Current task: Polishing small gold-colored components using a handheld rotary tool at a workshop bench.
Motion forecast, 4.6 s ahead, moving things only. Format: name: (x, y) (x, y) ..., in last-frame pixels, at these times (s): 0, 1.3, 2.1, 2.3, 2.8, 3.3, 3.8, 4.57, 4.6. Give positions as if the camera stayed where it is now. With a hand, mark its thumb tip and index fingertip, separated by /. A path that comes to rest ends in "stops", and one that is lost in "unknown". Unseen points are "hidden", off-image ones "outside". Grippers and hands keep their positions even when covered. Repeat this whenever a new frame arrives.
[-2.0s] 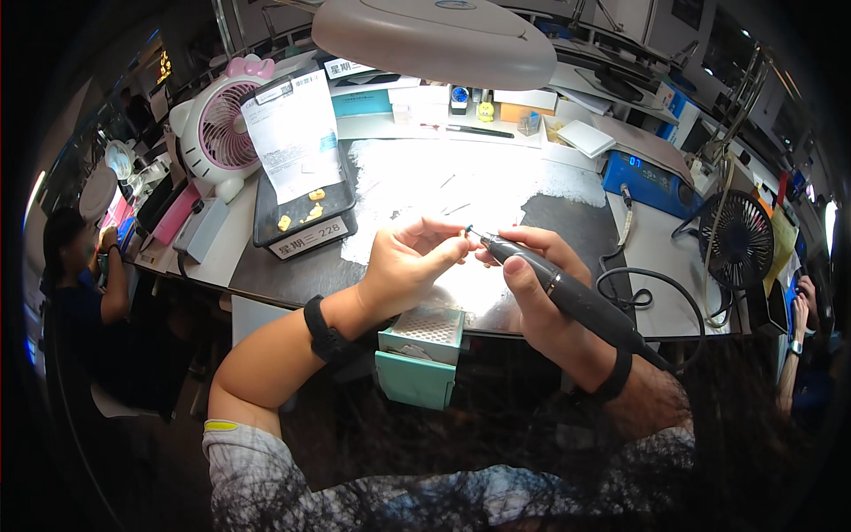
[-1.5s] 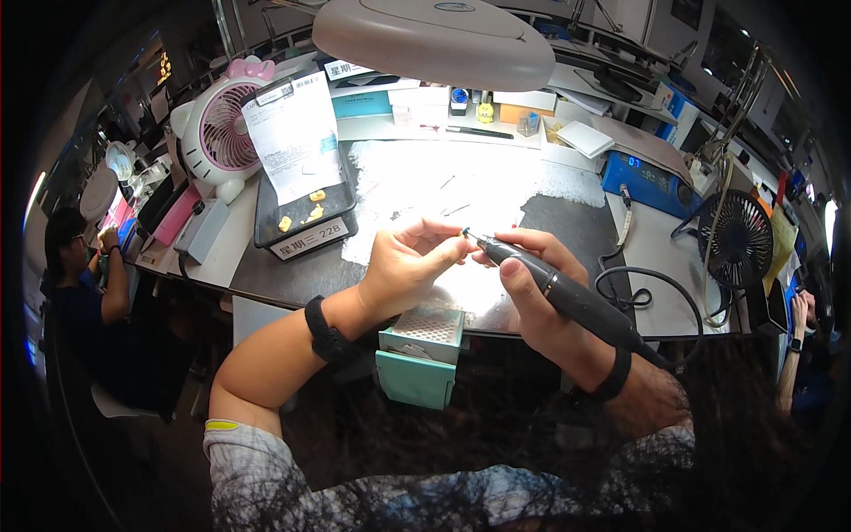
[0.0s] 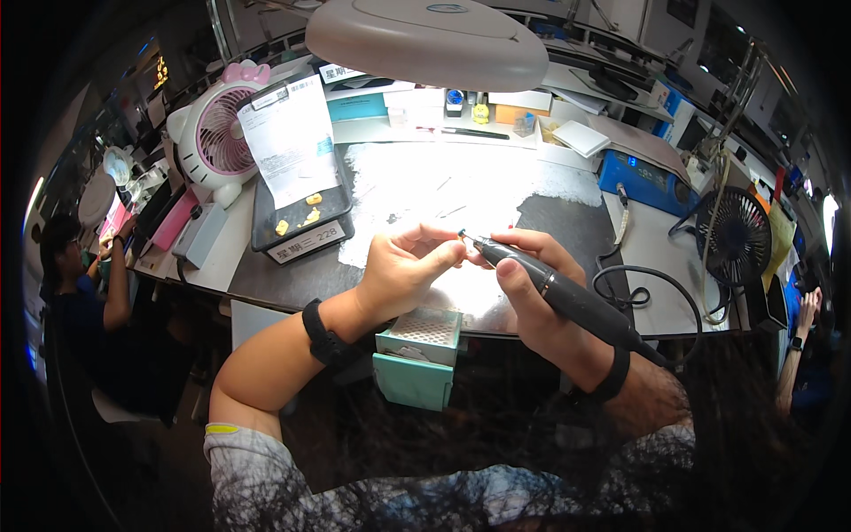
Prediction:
black handheld rotary tool: (558, 290) (557, 286) (559, 289) (559, 290) (560, 290) (559, 283) (558, 279) (569, 198) (565, 198)
small gold component: (464, 241) (459, 241) (458, 240) (460, 240) (460, 240) (462, 241) (466, 239) (487, 251) (488, 252)
left hand: (455, 247)/(459, 240) (455, 250)/(461, 237) (456, 248)/(462, 235) (455, 250)/(462, 238) (453, 248)/(459, 239) (458, 252)/(464, 240) (460, 240)/(462, 236) (477, 258)/(479, 250) (481, 259)/(483, 250)
right hand: (496, 264)/(492, 240) (498, 261)/(491, 238) (495, 263)/(488, 240) (496, 263)/(489, 241) (496, 263)/(489, 242) (497, 256)/(495, 230) (482, 253)/(489, 218) (549, 202)/(554, 209) (546, 204)/(551, 208)

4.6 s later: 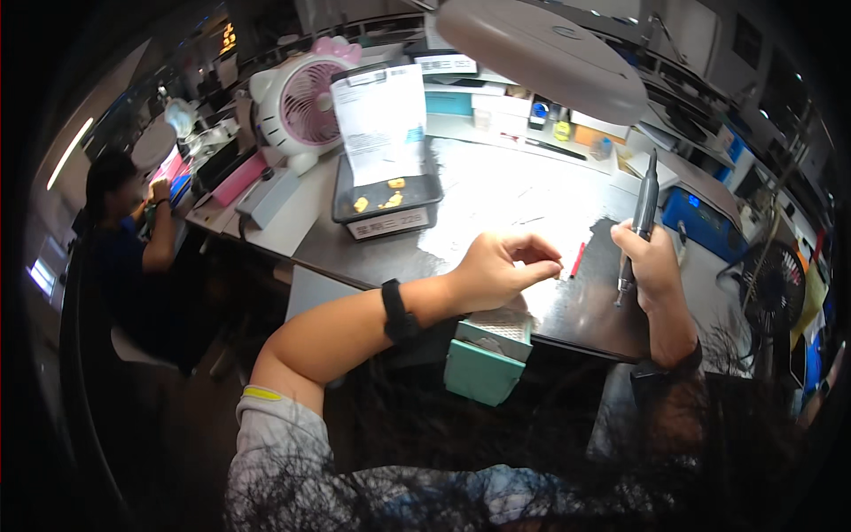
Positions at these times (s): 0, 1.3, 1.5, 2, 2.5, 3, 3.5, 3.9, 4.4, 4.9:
black handheld rotary tool: (641, 226) (601, 251) (599, 239) stops
right hand: (614, 228)/(618, 233) (590, 259)/(612, 243) (577, 259)/(585, 238) (559, 270)/(556, 262) (561, 264)/(557, 254) (556, 267)/(553, 257) stops

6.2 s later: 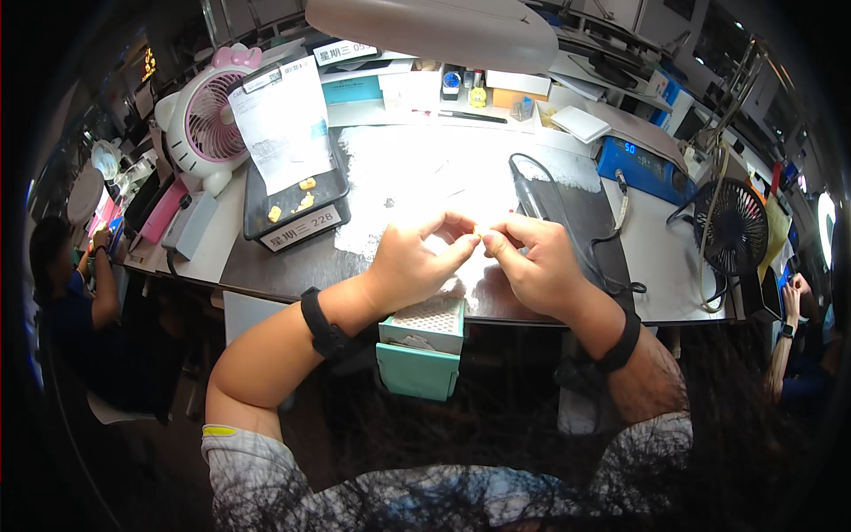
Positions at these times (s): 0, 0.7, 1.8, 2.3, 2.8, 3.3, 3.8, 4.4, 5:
right hand: (485, 237)/(484, 238) (486, 232)/(479, 252) (479, 236)/(483, 248) (482, 238)/(481, 234) (488, 239)/(487, 237) (487, 239)/(484, 242) (485, 237)/(479, 244) (488, 234)/(482, 241) (486, 460)/(474, 457)

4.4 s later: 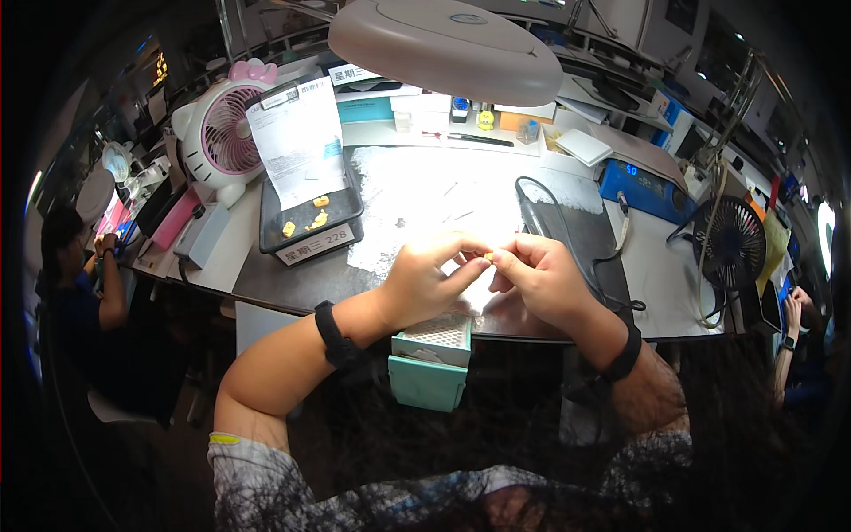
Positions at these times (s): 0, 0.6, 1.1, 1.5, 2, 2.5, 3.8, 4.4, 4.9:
right hand: (494, 255)/(488, 262) (491, 463)/(481, 459) (511, 464)/(512, 461) (499, 378)/(497, 368) (494, 272)/(494, 250) (491, 269)/(488, 263) (494, 262)/(494, 266) stops

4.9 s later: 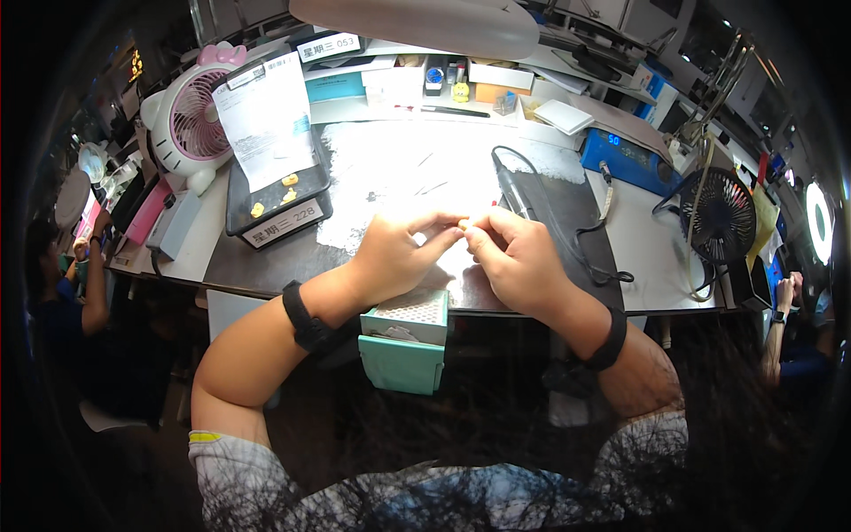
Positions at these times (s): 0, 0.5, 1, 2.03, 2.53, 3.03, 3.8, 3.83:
right hand: (470, 232)/(471, 235) (466, 234)/(468, 237) (464, 230)/(469, 242) (462, 228)/(463, 238) (452, 235)/(460, 243) (462, 239)/(461, 240) (468, 242)/(467, 233) (469, 242)/(468, 232)

